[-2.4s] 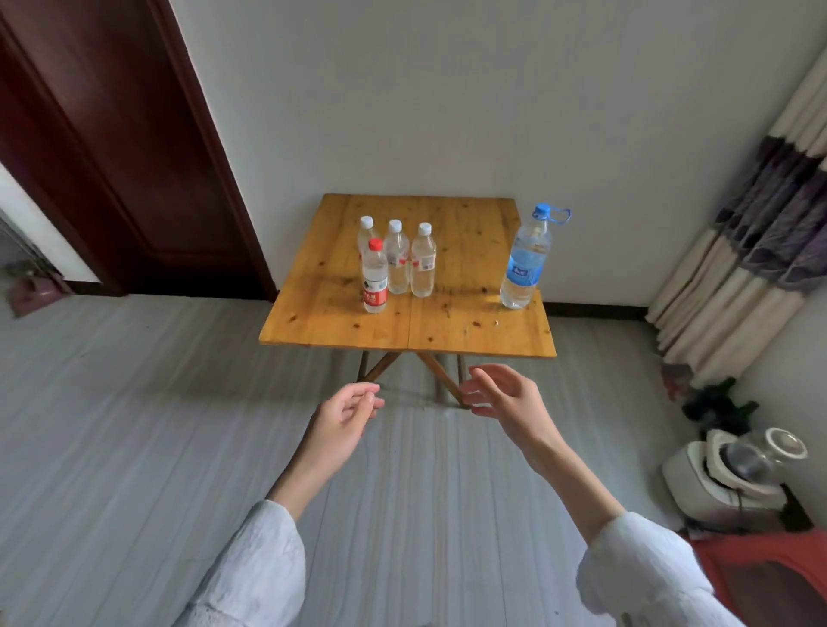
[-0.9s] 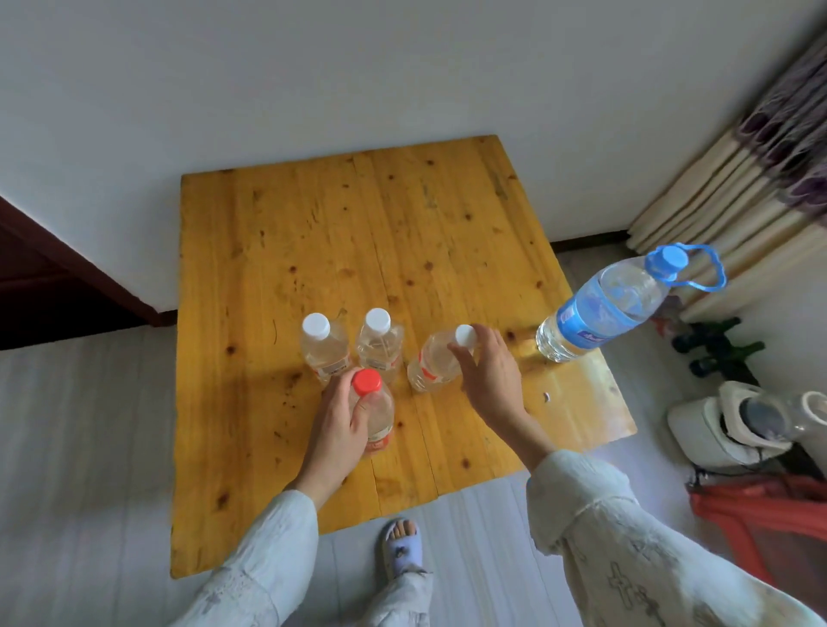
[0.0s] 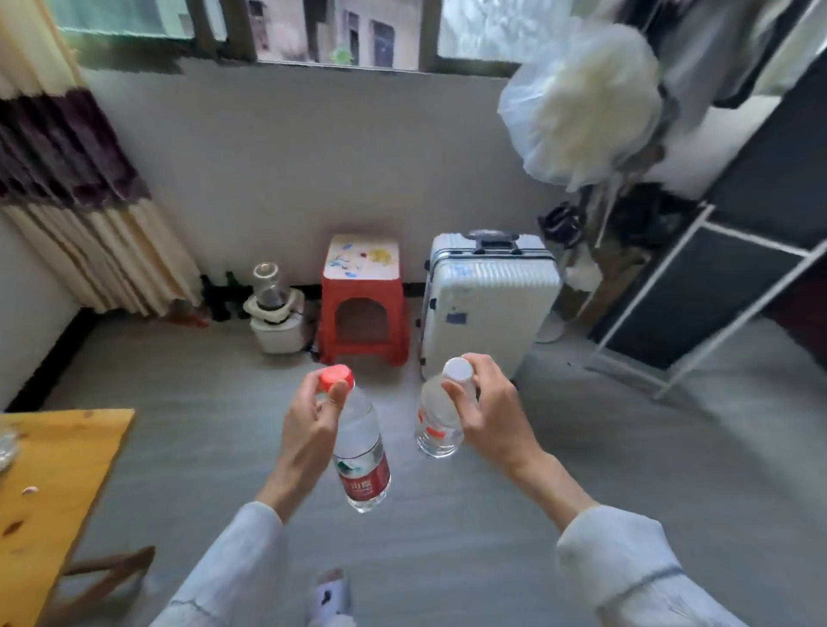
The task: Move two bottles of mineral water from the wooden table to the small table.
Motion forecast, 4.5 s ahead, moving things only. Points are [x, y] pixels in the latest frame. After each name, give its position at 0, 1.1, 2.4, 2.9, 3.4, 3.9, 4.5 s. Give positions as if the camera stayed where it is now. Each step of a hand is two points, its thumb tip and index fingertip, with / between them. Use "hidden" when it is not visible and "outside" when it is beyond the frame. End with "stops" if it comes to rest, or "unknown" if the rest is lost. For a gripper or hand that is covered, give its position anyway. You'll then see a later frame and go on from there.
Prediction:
small water bottle with red cap: [355, 440] outside outside outside outside outside outside
small water bottle with white cap: [443, 411] outside outside outside outside outside outside
left hand: [349, 382]/[354, 377] outside outside outside outside outside outside
right hand: [443, 377]/[453, 364] outside outside outside outside outside outside

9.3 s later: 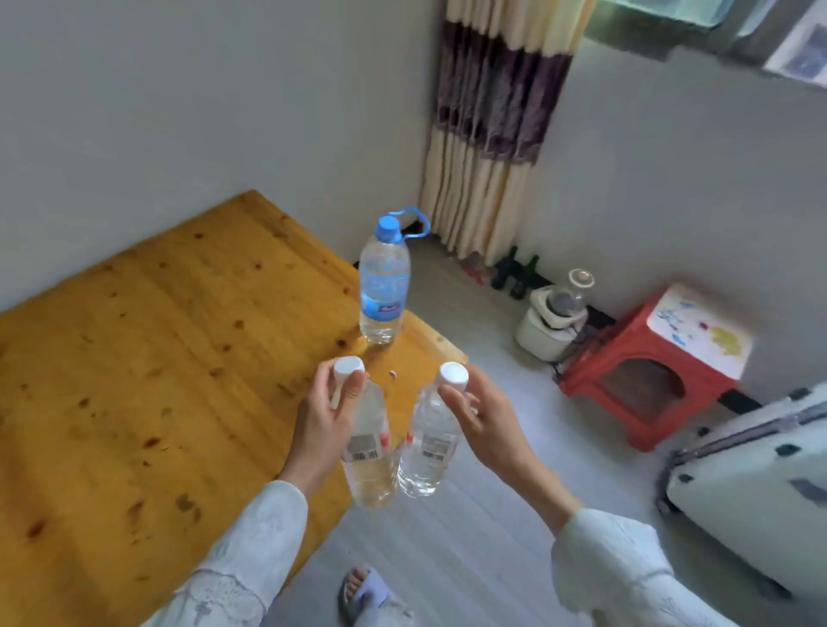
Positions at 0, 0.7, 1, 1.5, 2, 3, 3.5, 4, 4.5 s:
small water bottle with white cap: [363, 434] outside outside hidden hidden hidden hidden hidden hidden
small water bottle with white cap: [432, 433] outside outside hidden hidden hidden hidden hidden hidden
left hand: [365, 369]/[362, 367] outside unknown
right hand: [437, 386]/[440, 385] outside unknown

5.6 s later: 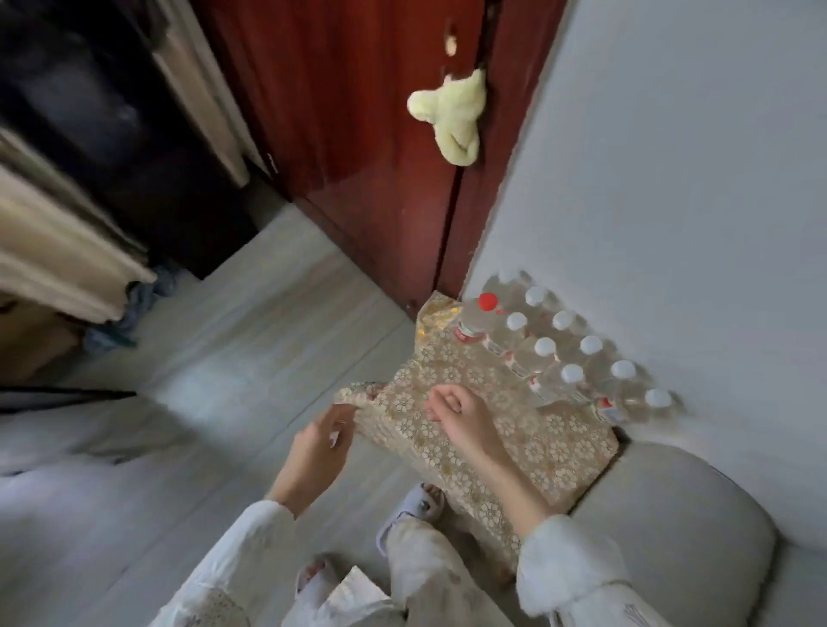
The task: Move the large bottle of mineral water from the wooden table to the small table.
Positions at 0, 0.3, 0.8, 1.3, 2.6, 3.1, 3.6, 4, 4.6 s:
left hand: [350, 423]/[357, 412] [69, 602]/[84, 580] outside unknown
right hand: [428, 391]/[424, 394] [139, 517]/[137, 527] outside unknown

